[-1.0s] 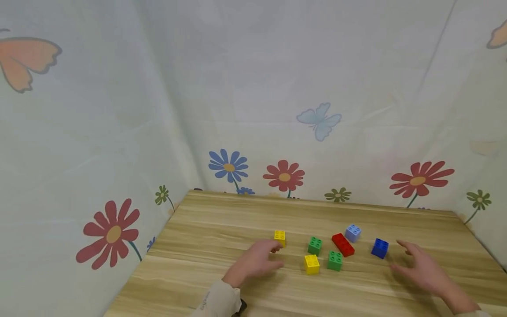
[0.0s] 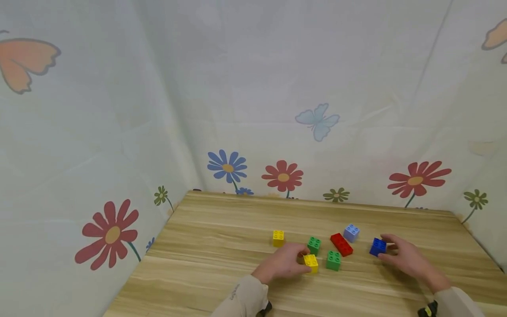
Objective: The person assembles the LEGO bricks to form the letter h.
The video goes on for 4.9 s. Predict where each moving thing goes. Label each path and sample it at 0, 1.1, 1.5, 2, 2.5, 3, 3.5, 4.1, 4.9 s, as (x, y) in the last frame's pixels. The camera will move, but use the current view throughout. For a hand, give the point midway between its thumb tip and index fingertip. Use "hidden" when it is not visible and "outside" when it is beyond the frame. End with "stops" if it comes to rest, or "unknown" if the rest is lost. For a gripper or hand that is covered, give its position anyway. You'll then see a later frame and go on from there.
yellow square brick: (311, 263) (308, 266) (304, 269) (301, 272) (300, 273) (300, 275) (301, 277) stops
dark blue square brick: (379, 247) (379, 251) (378, 251) (373, 256) (360, 262) (343, 267) (326, 268) (315, 270) (310, 270)
left hand: (305, 260) (304, 264) (300, 266) (297, 269) (296, 270) (296, 272) stops
right hand: (370, 243) (369, 247) (367, 249) (361, 253) (348, 261) (332, 264) (315, 264) (305, 265) (301, 266)

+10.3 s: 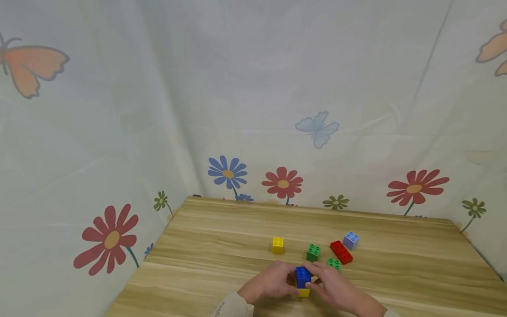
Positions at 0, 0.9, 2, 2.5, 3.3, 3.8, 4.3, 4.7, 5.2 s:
yellow square brick: (304, 292) (304, 293) (304, 293) (306, 294) (283, 282) (261, 268) (251, 257) (245, 249) (243, 243)
dark blue square brick: (303, 277) (303, 278) (303, 277) (305, 278) (281, 267) (259, 255) (248, 245) (242, 236) (240, 231)
left hand: (295, 282) (294, 284) (297, 282) (298, 283) (276, 273) (255, 258) (244, 248) (238, 240) (236, 235)
right hand: (296, 272) (296, 273) (296, 272) (299, 272) (314, 270) (324, 267) (329, 264) stops

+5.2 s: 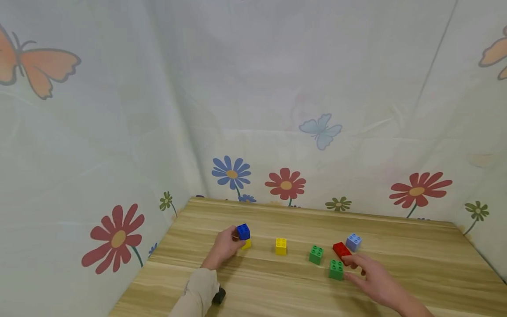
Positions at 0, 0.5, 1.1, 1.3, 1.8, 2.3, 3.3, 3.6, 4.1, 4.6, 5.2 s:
yellow square brick: (280, 247) (280, 247) (280, 247) (280, 247) (280, 247) (282, 247) (282, 249) (282, 252) (283, 258) stops
green square brick: (336, 269) (336, 269) (336, 269) (336, 269) (336, 269) (337, 270) (336, 269) (334, 269) (322, 267) (304, 261) (290, 256)
left hand: (239, 236) (238, 233) (246, 224) (259, 229) (273, 238) (274, 241) (277, 248) (277, 251) (277, 256) stops
right hand: (334, 265) (333, 264) (331, 261) (329, 261) (325, 261) (326, 263) (325, 264) (321, 262) (310, 260) (294, 254) (282, 249)

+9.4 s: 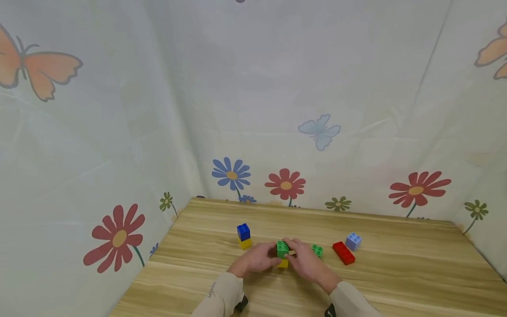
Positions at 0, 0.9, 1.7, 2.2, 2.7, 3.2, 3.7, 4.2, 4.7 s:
left hand: (278, 253) (279, 250) (278, 250) (278, 251) (270, 246) (258, 251) (243, 250) (234, 241) (236, 231)
right hand: (278, 244) (278, 242) (278, 243) (278, 242) (286, 243) (302, 244) (322, 244) (334, 249) (336, 252)

